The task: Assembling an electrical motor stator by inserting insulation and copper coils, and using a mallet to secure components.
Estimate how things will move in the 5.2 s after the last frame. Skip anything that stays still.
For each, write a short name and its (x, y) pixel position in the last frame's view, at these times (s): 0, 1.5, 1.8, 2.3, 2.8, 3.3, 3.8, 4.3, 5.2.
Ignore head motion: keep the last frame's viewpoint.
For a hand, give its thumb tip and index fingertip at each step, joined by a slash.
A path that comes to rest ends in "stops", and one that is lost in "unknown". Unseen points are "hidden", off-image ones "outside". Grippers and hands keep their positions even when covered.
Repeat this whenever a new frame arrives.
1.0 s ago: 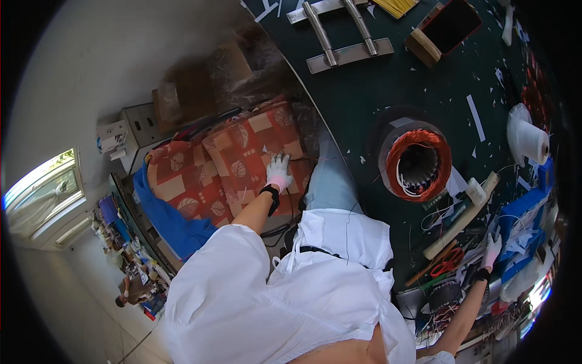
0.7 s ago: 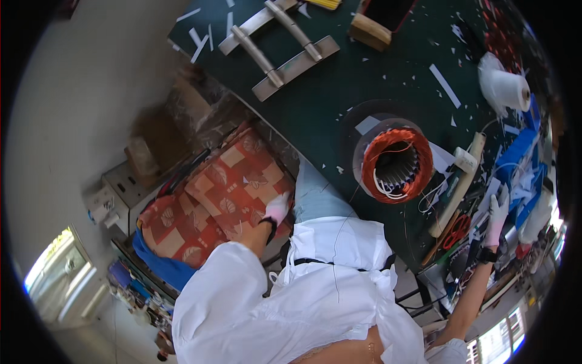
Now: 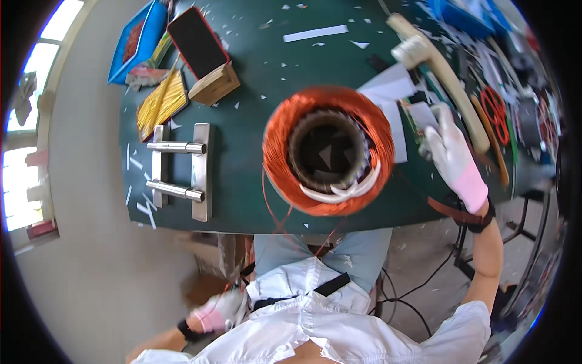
white insulation paper strip: (422, 116) (480, 121) (480, 133) (335, 185) (425, 162) (365, 179) (354, 176) (372, 159) (397, 135)
motor stator with copper coils: (328, 151) (328, 151) (328, 151) (317, 156) (334, 168) (352, 176) (347, 171) (313, 154) (321, 171)
right hand: (427, 130)/(426, 120) (485, 107)/(471, 101) (492, 135)/(481, 118) (359, 196)/(352, 177) (427, 177)/(423, 168) (369, 192)/(376, 193) (355, 190)/(372, 192) (371, 150)/(374, 153) (382, 105)/(379, 110)

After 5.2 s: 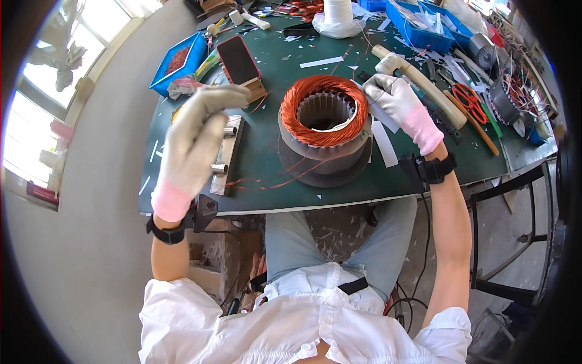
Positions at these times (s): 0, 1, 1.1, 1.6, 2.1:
white insulation paper strip: (381, 113) (371, 125) (368, 124) (359, 120) (331, 158)
left hand: (225, 119)/(245, 102) (261, 222)/(270, 218) (160, 210)/(195, 196) (361, 155)/(361, 147) (308, 211)/(313, 208)
right hand: (364, 87)/(364, 97) (364, 98)/(362, 104) (364, 100)/(361, 106) (360, 102)/(356, 108) (356, 135)/(351, 152)

